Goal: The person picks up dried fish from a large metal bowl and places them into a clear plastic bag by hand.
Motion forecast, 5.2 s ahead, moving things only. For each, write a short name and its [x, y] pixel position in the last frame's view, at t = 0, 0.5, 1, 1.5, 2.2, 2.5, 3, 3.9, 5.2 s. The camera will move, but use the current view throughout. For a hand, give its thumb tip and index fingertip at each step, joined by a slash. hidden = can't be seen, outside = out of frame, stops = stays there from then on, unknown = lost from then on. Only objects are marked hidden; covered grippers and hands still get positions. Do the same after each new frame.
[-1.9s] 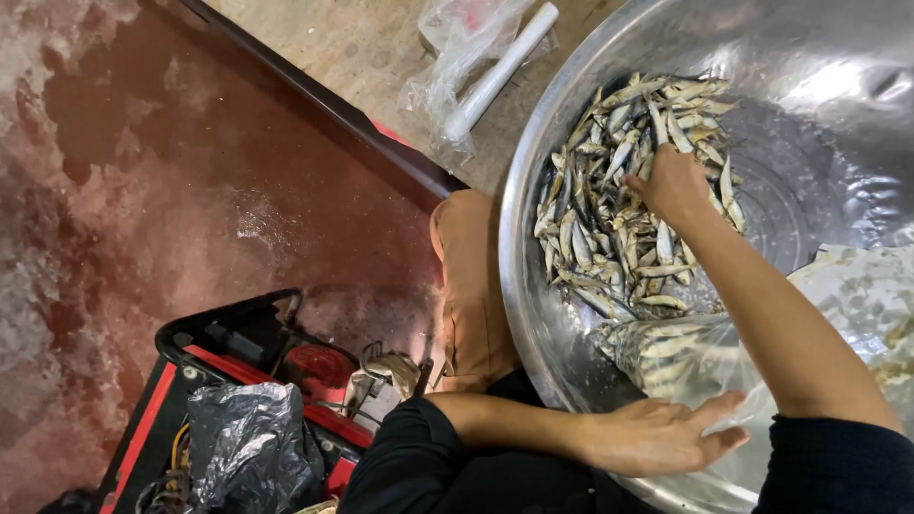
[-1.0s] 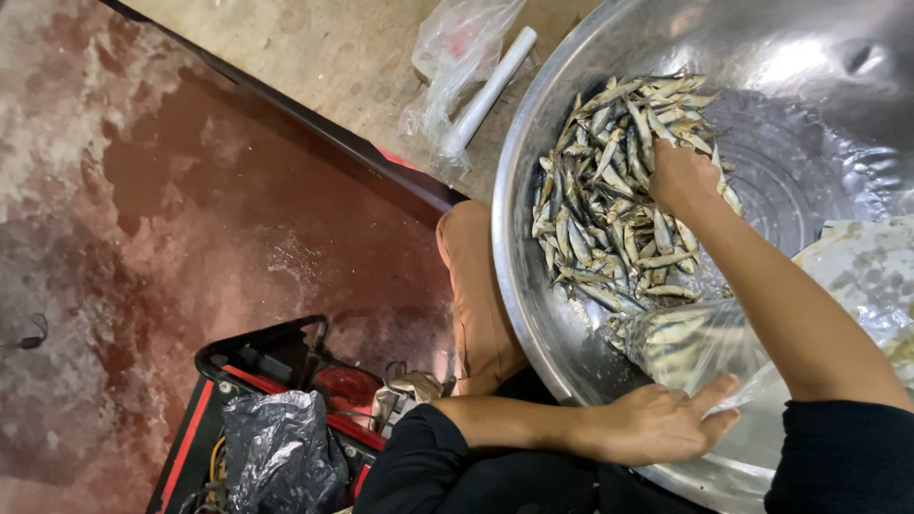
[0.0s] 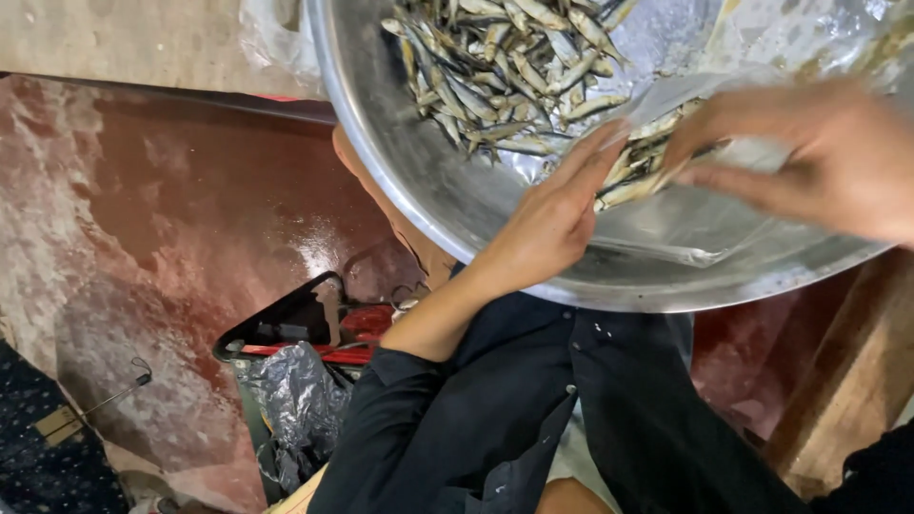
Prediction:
clear plastic bag: [664, 168] [661, 150] [654, 131] [661, 137] [629, 147] [623, 138] [628, 142] [674, 126] [655, 107]
small bunch of dried fish: [650, 171] [628, 156] hidden hidden hidden hidden hidden hidden hidden
small bunch of dried fish: hidden hidden hidden hidden outside outside outside [694, 129] [623, 147]
left hand: [583, 203]/[626, 129] [588, 198]/[619, 117] [609, 204]/[653, 124] [606, 206]/[664, 122] [583, 225]/[657, 169] [593, 232]/[653, 183] [591, 220]/[651, 168] [590, 190]/[643, 92] [586, 188]/[627, 86]
right hand: [690, 188]/[663, 169] [642, 166]/[643, 166] [617, 190]/[639, 184] [610, 12]/[625, 0] outside outside outside [726, 125]/[724, 103] [614, 120]/[612, 98]

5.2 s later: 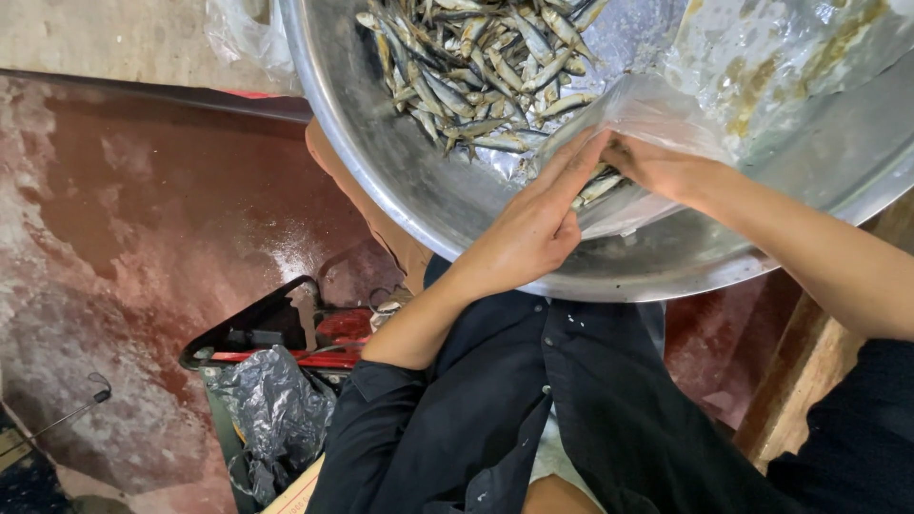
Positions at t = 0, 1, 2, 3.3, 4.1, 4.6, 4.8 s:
clear plastic bag: [636, 150] [616, 156] [657, 194] [619, 184] [661, 177] [635, 193] [624, 196]
left hand: [569, 223]/[609, 130] [572, 214]/[611, 122] [554, 214]/[608, 120] [599, 143]/[599, 159] [592, 201]/[589, 223] [561, 200]/[587, 152] [532, 177]/[568, 138]
right hand: [594, 152]/[591, 129] [619, 185]/[634, 168] [745, 220]/[723, 144] [704, 208]/[678, 140] [713, 195]/[707, 110] [707, 199]/[692, 117] [718, 195]/[696, 122]

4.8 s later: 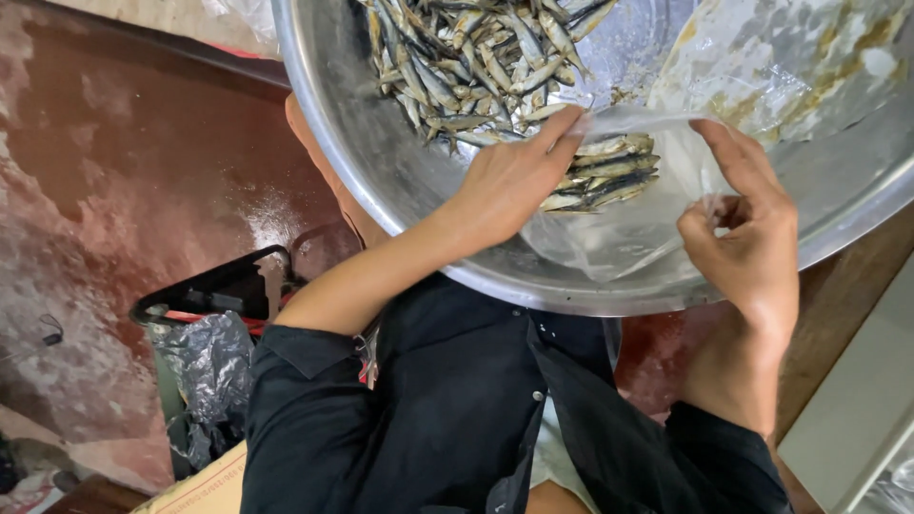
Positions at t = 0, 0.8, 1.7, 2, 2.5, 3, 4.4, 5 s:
clear plastic bag: [617, 188] [603, 181] [607, 176] [625, 177] [625, 177] [625, 177] [620, 161] [611, 154]
slender dark dried fish: hidden hidden outside [506, 1] [574, 150] hidden hidden hidden
left hand: [529, 164]/[570, 129] outside outside [475, 10]/[474, 4] [565, 161]/[570, 142] [586, 154]/[599, 175] [640, 162]/[631, 174] [588, 135]/[651, 54]
right hand: [708, 205]/[698, 127] [687, 197]/[699, 148] [698, 192]/[743, 133] [712, 194]/[764, 137] [718, 195]/[793, 129] [688, 203]/[683, 168] [695, 184]/[705, 139] [699, 193]/[716, 104]

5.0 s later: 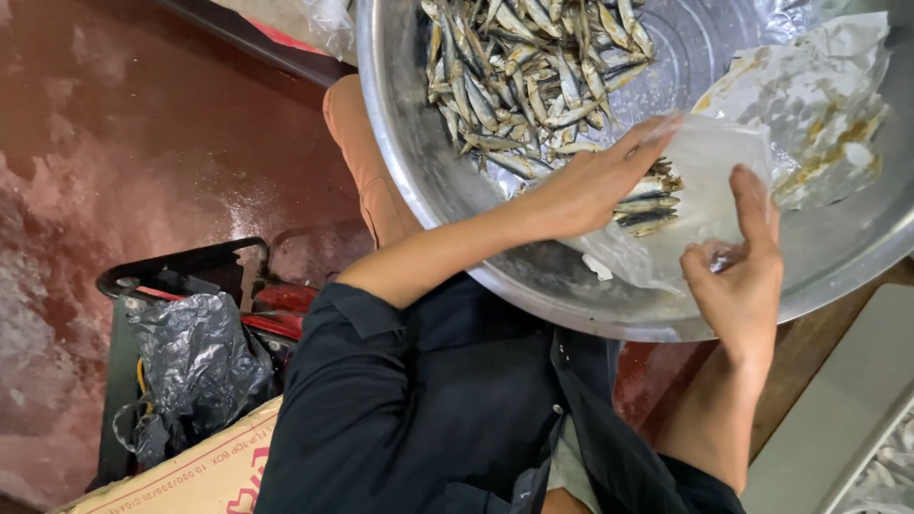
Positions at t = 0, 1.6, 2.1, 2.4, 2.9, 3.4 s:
clear plastic bag: [664, 200] [701, 166] [734, 182] [733, 182] [730, 182] [672, 206]
left hand: [609, 183]/[680, 124] [751, 89]/[747, 107] [633, 162]/[648, 170] [620, 168]/[629, 175] [615, 133]/[634, 116] [636, 187]/[649, 172]
right hand: [708, 248]/[732, 175] [688, 245]/[733, 172] [698, 247]/[752, 166] [695, 251]/[750, 165] [693, 248]/[754, 166] [681, 254]/[757, 180]

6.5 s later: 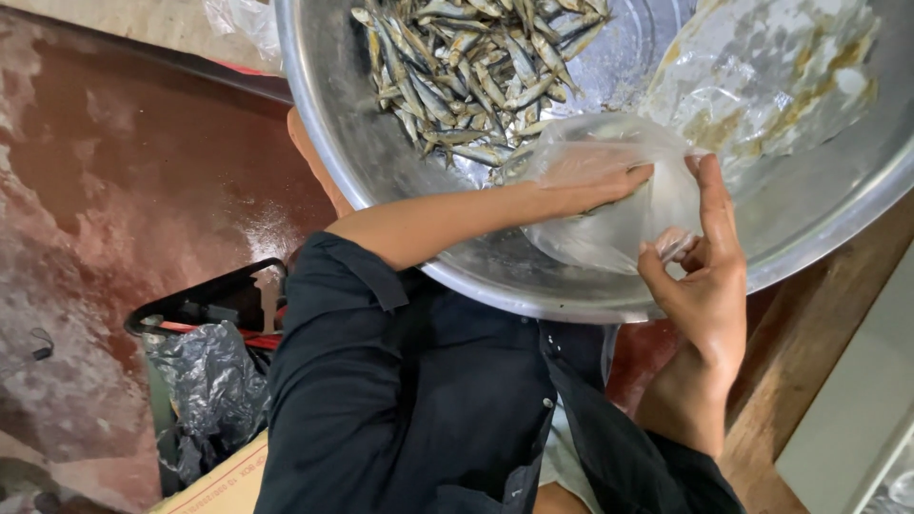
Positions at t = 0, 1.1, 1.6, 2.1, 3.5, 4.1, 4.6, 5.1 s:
clear plastic bag: [607, 193] [608, 196] [610, 201] [629, 188] [597, 191] [602, 196] [592, 200] [588, 192]
left hand: [655, 166]/[660, 166] [529, 238]/[537, 241] [508, 211]/[549, 162] [540, 162]/[604, 111] [502, 184]/[557, 146] [503, 164]/[592, 129] [518, 16]/outside outside
right hand: [649, 244]/[710, 159] [669, 238]/[670, 164] [667, 239]/[685, 159] [682, 228]/[728, 157] [656, 232]/[685, 162] [645, 254]/[643, 191] [647, 261]/[657, 181] [646, 265]/[669, 191]

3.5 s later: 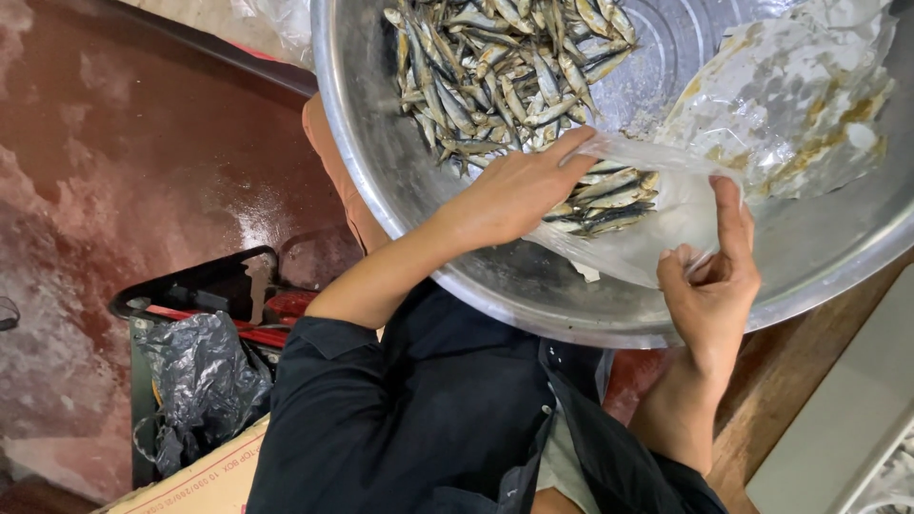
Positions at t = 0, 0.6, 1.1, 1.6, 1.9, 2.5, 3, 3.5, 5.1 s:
clear plastic bag: [628, 204] [636, 209] [624, 212] [620, 204] [616, 205] [632, 223] [631, 212] [627, 208] [620, 211]
small dried fish: hidden hidden hidden hidden outside [653, 185] [614, 206] [587, 217] [600, 218]
left hand: [529, 188]/[590, 155] [538, 168]/[636, 142] [569, 20]/[596, 1] outside outside [635, 181]/[662, 177] [581, 222]/[590, 220] [542, 219]/[539, 230] [574, 237]/[563, 237]
right hand: [683, 250]/[724, 183] [670, 270]/[677, 208] [672, 278]/[693, 199] [671, 282]/[703, 210] [660, 275]/[694, 202] [663, 284]/[716, 201] [654, 284]/[703, 206] [649, 280]/[697, 201] [653, 272]/[707, 207]

